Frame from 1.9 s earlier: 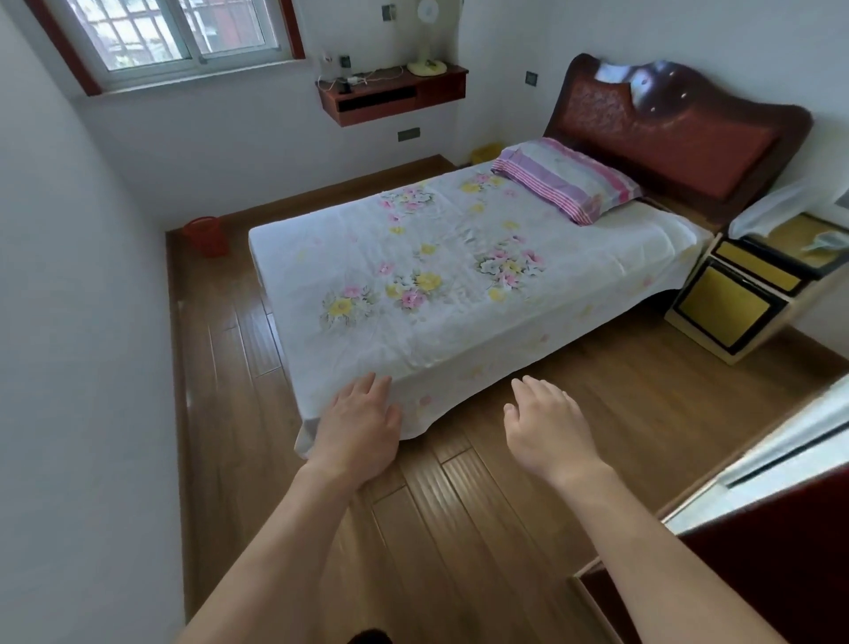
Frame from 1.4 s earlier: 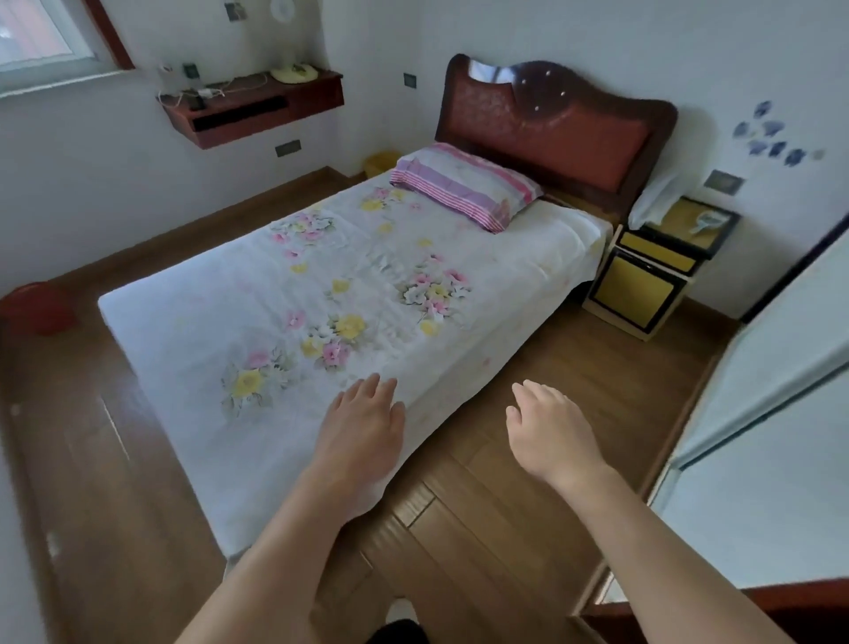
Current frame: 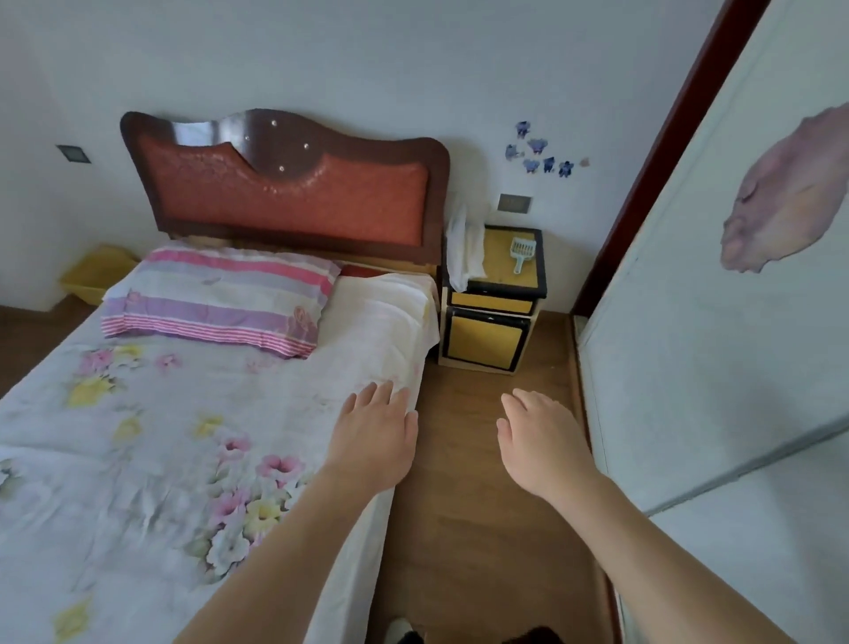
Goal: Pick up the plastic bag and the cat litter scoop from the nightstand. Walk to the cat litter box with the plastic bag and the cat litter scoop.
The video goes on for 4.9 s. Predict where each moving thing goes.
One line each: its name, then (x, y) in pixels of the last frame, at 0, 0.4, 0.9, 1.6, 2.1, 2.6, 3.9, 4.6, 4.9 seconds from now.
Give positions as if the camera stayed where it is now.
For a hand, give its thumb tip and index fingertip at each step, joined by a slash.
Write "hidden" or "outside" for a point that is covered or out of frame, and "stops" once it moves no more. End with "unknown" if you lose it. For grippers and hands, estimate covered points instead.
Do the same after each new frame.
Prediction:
translucent plastic bag with smiley face: (464, 250) (464, 250) (464, 250) (464, 250) (464, 250) (461, 252) (462, 205) (389, 208) (323, 237)
light blue cat litter scoop: (521, 252) (521, 252) (521, 252) (521, 252) (521, 252) (521, 251) (520, 194) (452, 176) (386, 188)
left hand: (414, 405)/(408, 385) (462, 301)/(456, 294) (481, 221)/(476, 222) (474, 207)/(470, 210) (473, 249)/(459, 244) (472, 258)/(465, 255) (463, 205)/(461, 198) (394, 213)/(386, 205) (333, 249)/(321, 240)
right hand: (499, 415)/(500, 393) (523, 315)/(525, 303) (528, 229)/(527, 225) (520, 215)/(521, 223) (515, 254)/(519, 261) (510, 263)/(517, 266) (518, 215)/(524, 216) (460, 202)/(468, 204) (404, 216)/(413, 220)

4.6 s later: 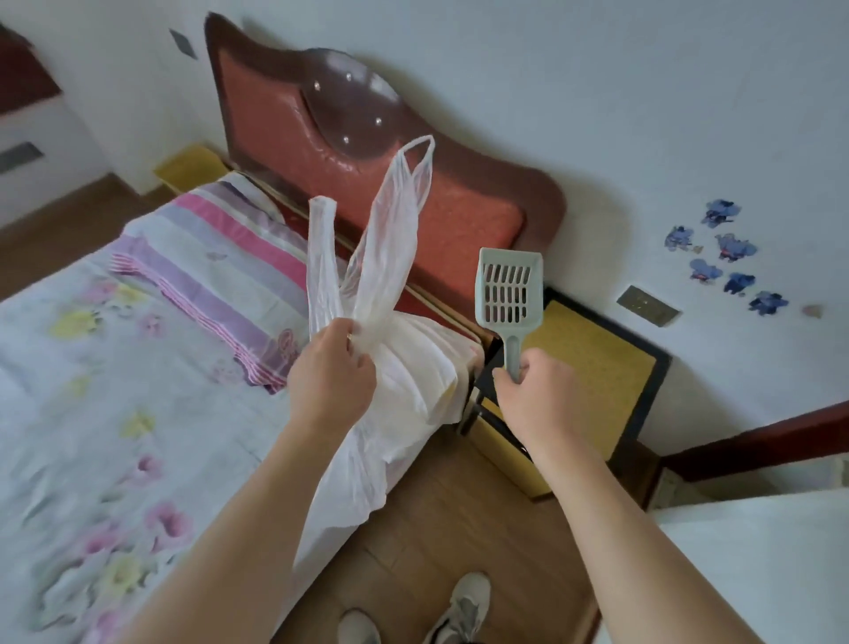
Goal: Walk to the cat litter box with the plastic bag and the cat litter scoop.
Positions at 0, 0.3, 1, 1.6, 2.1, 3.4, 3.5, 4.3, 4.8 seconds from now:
translucent plastic bag with smiley face: (365, 325) (204, 360) outside hidden hidden hidden hidden hidden hidden
light blue cat litter scoop: (511, 303) (355, 305) outside outside hidden hidden hidden hidden hidden
left hand: (355, 348)/(355, 323) (181, 406)/(177, 376) outside unknown
right hand: (495, 365)/(508, 376) (350, 379)/(364, 393) outside outside unknown

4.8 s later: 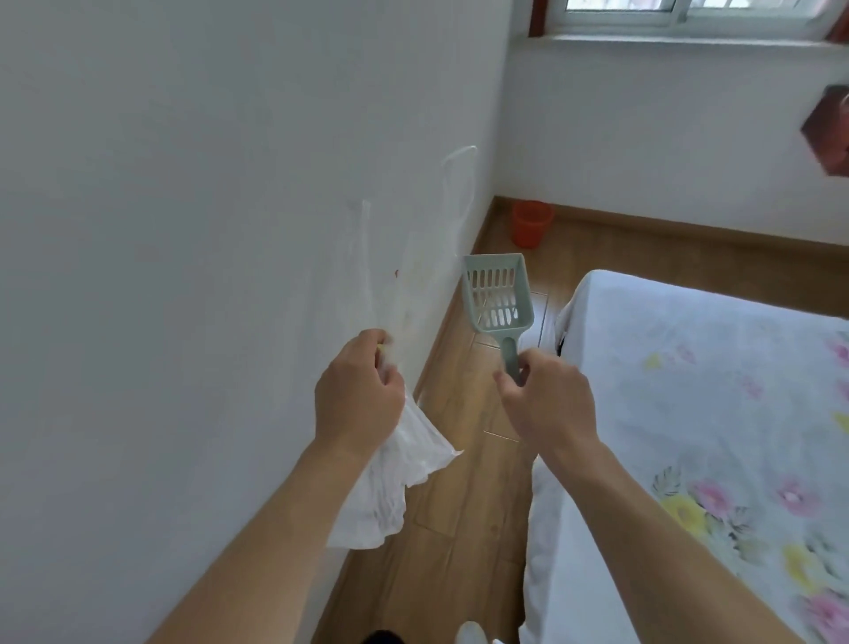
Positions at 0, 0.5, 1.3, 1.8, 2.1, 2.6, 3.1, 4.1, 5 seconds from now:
translucent plastic bag with smiley face: (395, 365) (461, 228) (545, 114) (585, 74) (622, 57) (678, 40) (776, 51) outside outside
light blue cat litter scoop: (500, 305) (549, 214) (616, 103) (645, 79) (679, 64) (728, 52) (819, 63) outside outside
left hand: (386, 363)/(387, 339) (453, 240)/(456, 225) (542, 125)/(545, 112) (580, 82)/(585, 72) (615, 64)/(620, 58) (668, 44)/(677, 39) (766, 53)/(782, 48) outside outside
right hand: (499, 368)/(510, 379) (536, 261)/(543, 271) (603, 136)/(610, 142) (628, 105)/(633, 111) (660, 88)/(665, 91) (704, 73)/(705, 78) (780, 87)/(776, 82) outside outside

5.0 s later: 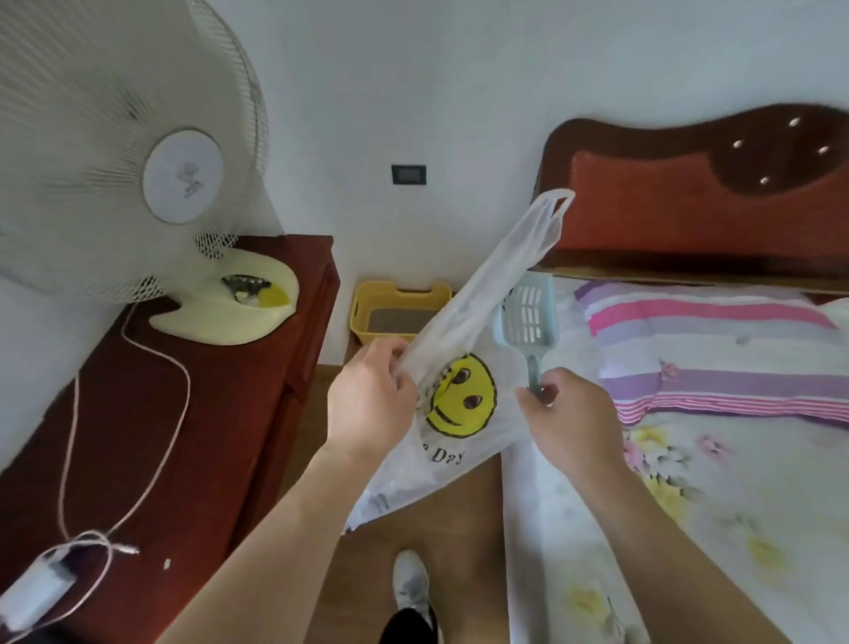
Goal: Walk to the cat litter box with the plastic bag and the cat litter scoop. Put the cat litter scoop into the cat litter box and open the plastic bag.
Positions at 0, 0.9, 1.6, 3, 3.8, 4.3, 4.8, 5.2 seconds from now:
translucent plastic bag with smiley face: (448, 374) (438, 198) (410, 228) (399, 308) (400, 313) (405, 309) (411, 313) (412, 321)
light blue cat litter scoop: (528, 325) (478, 147) (445, 209) (424, 297) (425, 312) stops
left hand: (395, 371)/(402, 345) (410, 191)/(414, 184) (406, 232)/(405, 223) (397, 308)/(397, 300) (396, 313)/(396, 306) (404, 313)/(404, 306) (411, 307)/(409, 303) (408, 303)/(406, 288)
right hand: (525, 386)/(544, 406) (479, 199)/(489, 202) (446, 241)/(451, 243) (424, 316)/(428, 315) (423, 322)/(429, 320) (413, 303)/(419, 299) (411, 300)/(410, 296) (416, 318)/(413, 313)

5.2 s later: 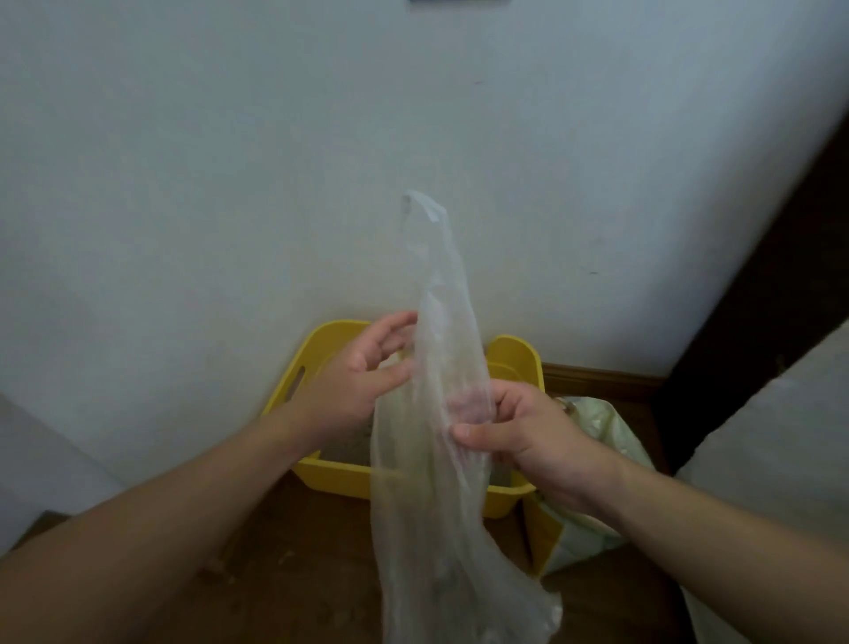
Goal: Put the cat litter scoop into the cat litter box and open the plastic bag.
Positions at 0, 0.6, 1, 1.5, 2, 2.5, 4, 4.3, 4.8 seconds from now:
translucent plastic bag with smiley face: (431, 445) (423, 447) (363, 479) (353, 505) (415, 467) (390, 504) (399, 539) (384, 556) (383, 562)
left hand: (422, 371)/(420, 319) (421, 364)/(406, 336) (429, 396)/(411, 378) (406, 421)/(394, 406) (400, 525)/(371, 518) (362, 560)/(407, 441) (383, 557)/(420, 468) (372, 540)/(404, 480) (352, 611)/(387, 482)
right hand: (451, 436)/(438, 410) (496, 392)/(494, 362) (419, 356)/(404, 328) (421, 390)/(420, 392) (475, 386)/(458, 381) (442, 468)/(410, 455) (449, 570)/(413, 498) (389, 560)/(394, 547) (410, 636)/(408, 519)

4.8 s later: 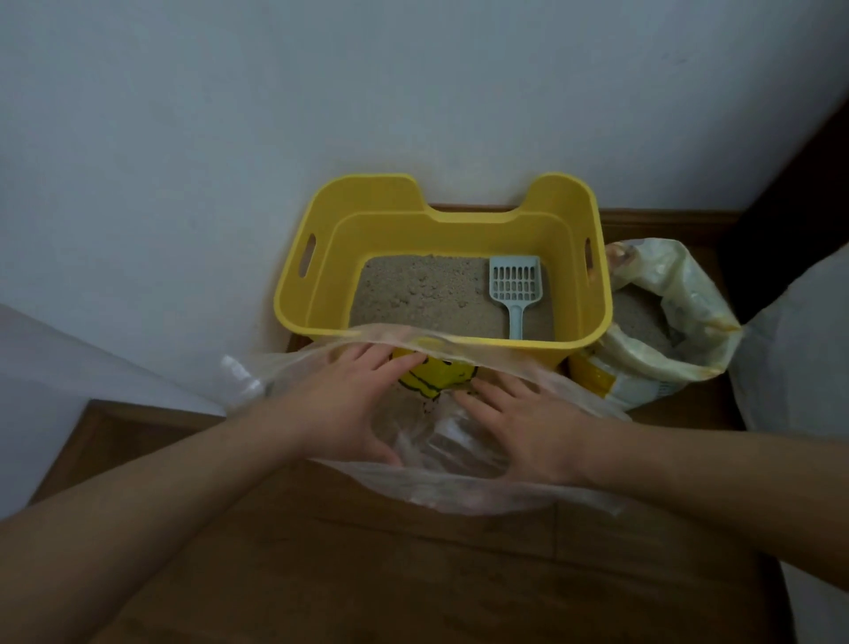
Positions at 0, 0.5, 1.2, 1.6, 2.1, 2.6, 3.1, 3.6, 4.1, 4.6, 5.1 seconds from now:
translucent plastic bag with smiley face: (431, 422) (428, 489) (448, 449) (455, 454) (455, 440) (457, 455) (454, 448) (456, 442) (459, 440) (457, 444) (470, 446)
left hand: (406, 467)/(426, 346) (415, 579)/(401, 411) (427, 478)/(432, 396) (444, 458)/(458, 445) (397, 449)/(390, 456) (392, 469)/(420, 467) (430, 461)/(450, 398) (428, 487)/(436, 386) (433, 484)/(438, 382) (421, 457)/(433, 378) (431, 419)/(447, 353)
right hand: (467, 485)/(453, 381) (486, 551)/(457, 429) (495, 461)/(474, 415) (491, 429)/(483, 433) (524, 433)/(514, 431) (505, 440)/(482, 426) (478, 447)/(468, 382) (492, 466)/(487, 377) (496, 468)/(489, 379) (486, 441)/(472, 374) (477, 293)/(488, 265)

